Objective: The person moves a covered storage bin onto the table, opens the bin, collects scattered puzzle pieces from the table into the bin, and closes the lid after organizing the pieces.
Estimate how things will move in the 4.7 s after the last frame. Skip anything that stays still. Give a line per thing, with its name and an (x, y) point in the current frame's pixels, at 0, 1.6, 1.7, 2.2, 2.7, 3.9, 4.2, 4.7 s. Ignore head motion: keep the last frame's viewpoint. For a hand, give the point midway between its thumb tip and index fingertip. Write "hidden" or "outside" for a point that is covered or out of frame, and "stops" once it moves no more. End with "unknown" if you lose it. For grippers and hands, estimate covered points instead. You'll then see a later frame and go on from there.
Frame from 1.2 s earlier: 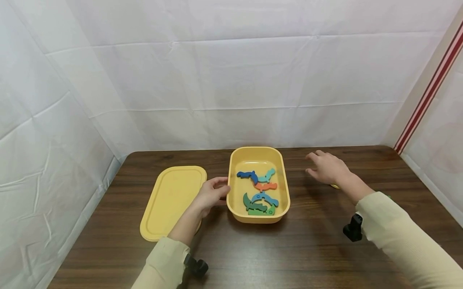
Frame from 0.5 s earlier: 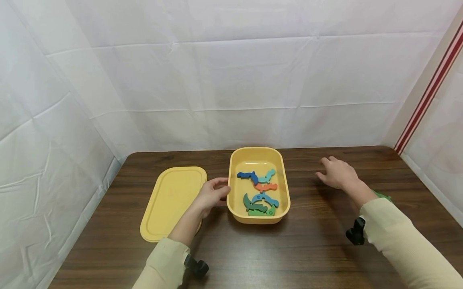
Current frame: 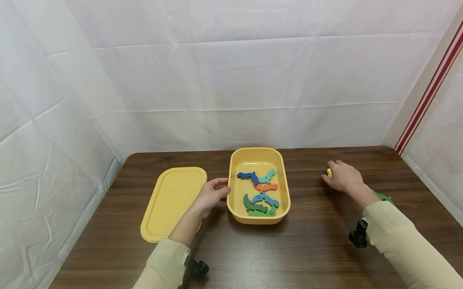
yellow animal puzzle piece: (329, 173) (320, 175) (320, 175) (318, 176) (318, 177) (309, 171) (303, 171) (293, 168)
right hand: (317, 169) (311, 175) (311, 175) (311, 176) (310, 177) (301, 172) (296, 170) (285, 168)

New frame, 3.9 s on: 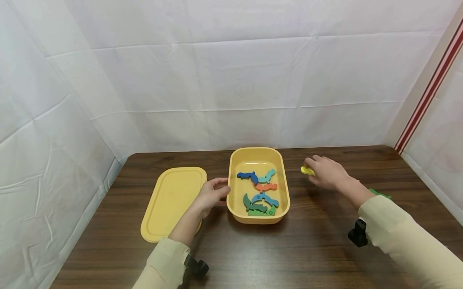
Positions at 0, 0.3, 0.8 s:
yellow animal puzzle piece: (308, 171) (303, 170) (293, 168)
right hand: (300, 171) (296, 170) (285, 168)

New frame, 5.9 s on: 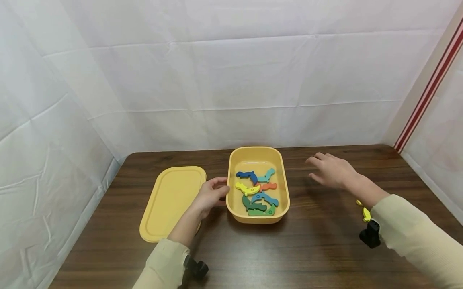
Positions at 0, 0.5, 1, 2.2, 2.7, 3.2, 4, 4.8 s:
pink animal puzzle piece: hidden (355, 190) (355, 190) (344, 176) (341, 176) (338, 177) (333, 176) (321, 175)
right hand: (300, 168) (313, 167) (322, 170) (335, 175) (334, 175) (332, 175) (327, 175) (317, 174)

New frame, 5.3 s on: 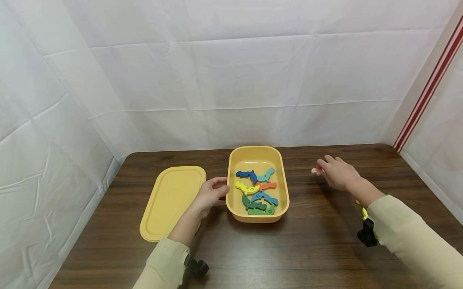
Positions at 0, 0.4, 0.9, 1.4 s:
pink animal puzzle piece: (317, 171) (312, 169) (306, 168) hidden
right hand: (313, 171) (309, 170) (302, 168) unknown

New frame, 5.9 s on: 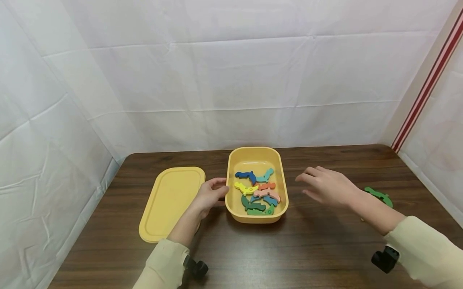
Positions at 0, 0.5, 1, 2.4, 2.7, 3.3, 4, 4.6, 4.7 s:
green animal puzzle piece: (380, 196) (380, 196) hidden (376, 192) (377, 193) (376, 193) (371, 192) (370, 187) (370, 186)
right hand: (293, 185) (316, 191) (330, 189) (362, 189) (363, 191) (364, 193) (363, 193) (363, 187) (363, 186)

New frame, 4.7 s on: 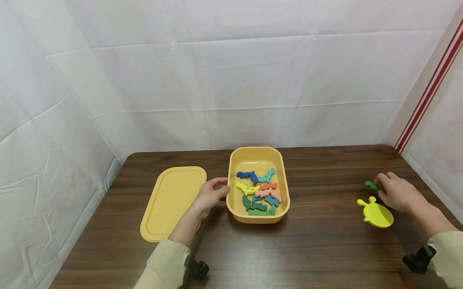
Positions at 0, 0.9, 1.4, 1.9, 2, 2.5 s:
green animal puzzle piece: (373, 186) (359, 176) (348, 172) (340, 169) (338, 168) hidden
right hand: (365, 187) (352, 177) (342, 173) (334, 170) (332, 169) unknown

